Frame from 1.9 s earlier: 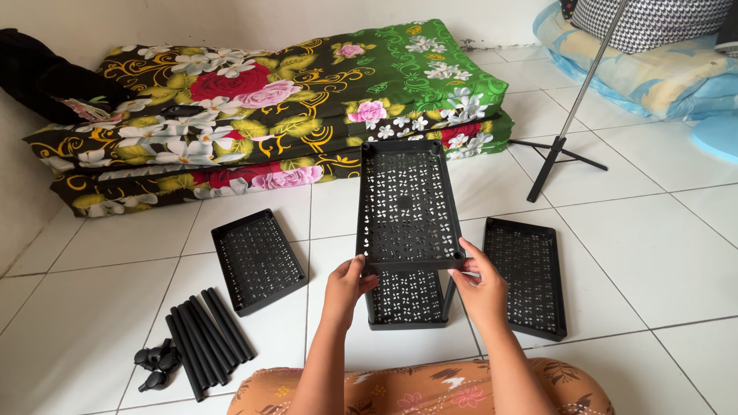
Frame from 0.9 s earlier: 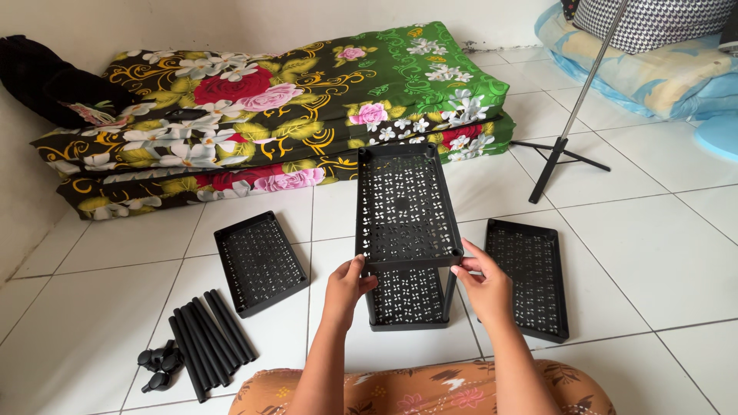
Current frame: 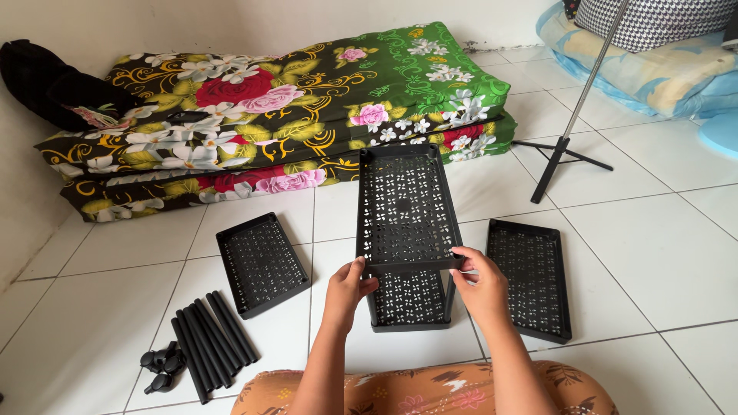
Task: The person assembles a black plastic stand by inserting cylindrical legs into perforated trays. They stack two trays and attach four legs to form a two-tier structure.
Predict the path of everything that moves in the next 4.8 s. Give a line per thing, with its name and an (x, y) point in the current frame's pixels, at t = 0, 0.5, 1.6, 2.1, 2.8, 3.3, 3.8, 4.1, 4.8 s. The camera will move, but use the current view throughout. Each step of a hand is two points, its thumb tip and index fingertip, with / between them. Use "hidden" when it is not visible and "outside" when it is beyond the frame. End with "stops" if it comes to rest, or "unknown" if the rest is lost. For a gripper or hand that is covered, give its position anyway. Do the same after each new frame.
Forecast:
left hand: (359, 258)/(367, 265) (358, 257)/(367, 265) (361, 259)/(367, 266) (361, 258)/(369, 264) (364, 244)/(356, 246) (364, 235)/(365, 248) stops
right hand: (453, 269)/(454, 246) (451, 270)/(453, 247) (457, 256)/(454, 253) (459, 256)/(454, 253) (464, 242)/(470, 239) (460, 233)/(463, 240) stops

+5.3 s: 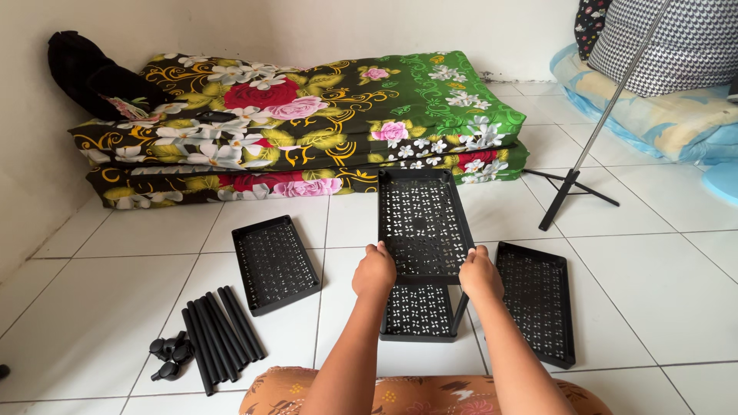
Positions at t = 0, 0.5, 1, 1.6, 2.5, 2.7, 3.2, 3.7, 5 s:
black perforated plastic tray: (423, 225) (422, 222) (424, 226) (417, 220) (431, 214) (428, 219) (415, 213) (413, 219) (406, 212)
black perforated tray with legs: (416, 295) (416, 295) (416, 295) (409, 295) (418, 281) (417, 284) (399, 277) (410, 289) (399, 279)
left hand: (378, 244)/(378, 257) (378, 242)/(378, 257) (380, 247)/(376, 255) (475, 255)/(459, 245) (432, 263)/(444, 234) (457, 273)/(468, 243) (452, 273)/(446, 250) (392, 280)/(389, 247) (376, 274)/(367, 249)
right hand: (472, 252)/(476, 252) (473, 250)/(472, 250) (472, 250)/(470, 254) (486, 257)/(464, 264) (490, 275)/(511, 260) (494, 272)/(505, 257) (448, 282)/(454, 270) (464, 271)/(484, 251) (450, 266)/(464, 249)

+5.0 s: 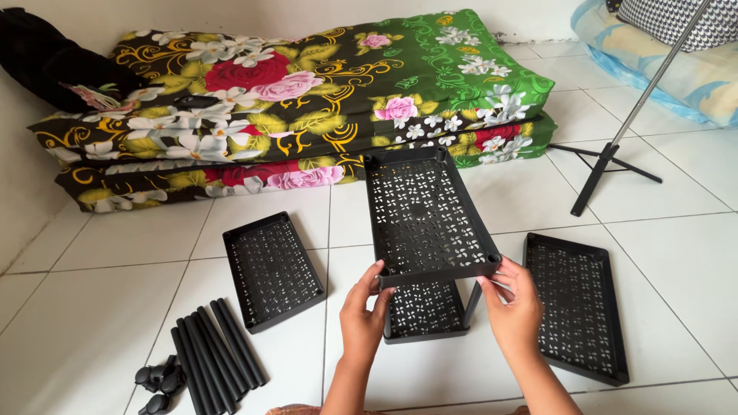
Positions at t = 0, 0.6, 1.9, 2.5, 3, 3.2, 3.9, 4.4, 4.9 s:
black perforated tray with legs: (421, 296) (398, 294) stops
left hand: (392, 290)/(380, 262) (390, 286)/(371, 270) (383, 284)/(376, 257) (379, 281)/(376, 261) (379, 281)/(376, 261) (389, 290)/(379, 263) (386, 287)/(377, 260) (380, 281)/(378, 263) (371, 275)/(371, 269)
right hand: (482, 278)/(499, 256) (480, 279)/(496, 261) (475, 280)/(481, 256) (477, 281)/(483, 255) (476, 280)/(482, 255) (477, 280)/(483, 255) (477, 279)/(482, 255) (478, 278)/(497, 246) (473, 281)/(488, 250)

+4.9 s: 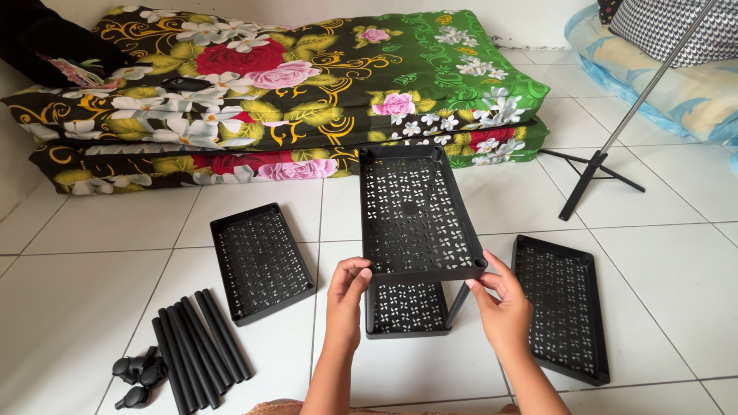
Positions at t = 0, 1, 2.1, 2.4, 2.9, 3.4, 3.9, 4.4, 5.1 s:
left hand: (367, 272)/(368, 265) (358, 272)/(373, 290) (348, 258)/(369, 283) (353, 264)/(374, 275) (352, 264)/(365, 256) (356, 266)/(369, 257) stops
right hand: (470, 282)/(486, 251) (468, 283)/(467, 275) (464, 287)/(464, 282) (466, 286)/(467, 279) (469, 286)/(470, 276) (465, 286)/(475, 256) (466, 287)/(474, 265) stops

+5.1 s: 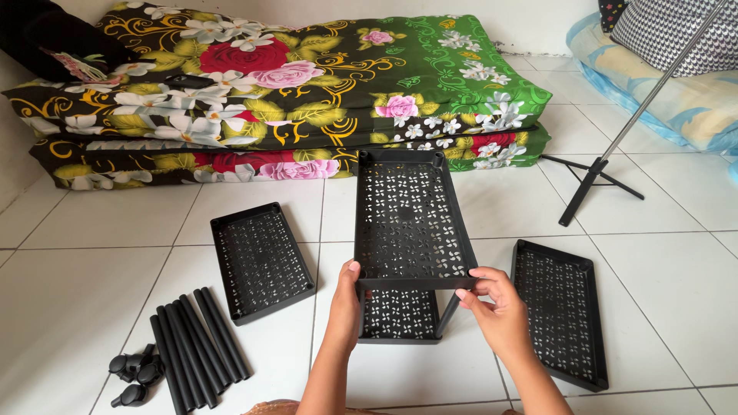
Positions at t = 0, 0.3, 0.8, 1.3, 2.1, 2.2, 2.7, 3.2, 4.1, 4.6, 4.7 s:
black perforated tray with legs: (399, 300) (399, 300) (399, 300) (395, 298) (422, 315) stops
left hand: (353, 264)/(370, 259) (354, 265)/(371, 260) (360, 265)/(343, 248) (483, 281)/(471, 264) (479, 283)/(473, 268) stops
right hand: (461, 293)/(471, 273) (464, 290)/(476, 270) (464, 290)/(476, 265) (465, 291)/(459, 287) (459, 291)/(455, 282) stops

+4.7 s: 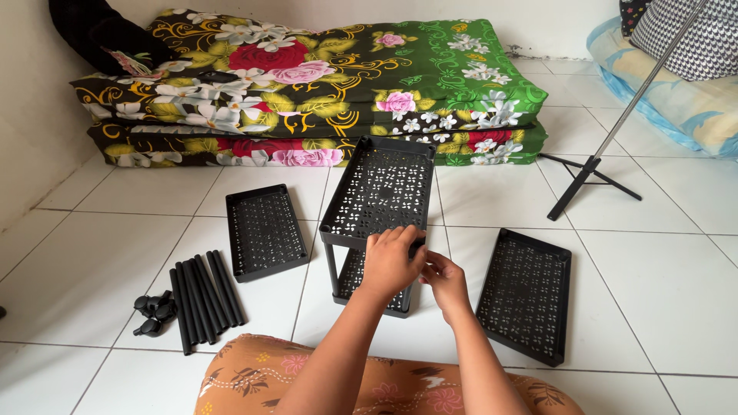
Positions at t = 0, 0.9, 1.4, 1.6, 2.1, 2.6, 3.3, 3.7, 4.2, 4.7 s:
black perforated plastic tray: (383, 193) (385, 193) (384, 194) (384, 194) (380, 195) (384, 199) (383, 198) (382, 202) (382, 207) (381, 209)
left hand: (424, 250)/(420, 237) (423, 251)/(420, 239) (424, 249)/(419, 236) (423, 250)/(422, 232) (419, 242)/(418, 226) (320, 202)/(314, 214) (319, 202)/(323, 216) (331, 210)/(333, 226) (329, 222)/(332, 236) (330, 217)/(327, 224)
right hand: (421, 262)/(419, 254) (419, 265)/(414, 258) (420, 266)/(416, 261) (423, 267)/(420, 257) (433, 252)/(422, 243) (417, 254)/(423, 237) (421, 245)/(428, 237) (430, 250)/(430, 239) (435, 200)/(455, 188) (414, 222)/(435, 203)

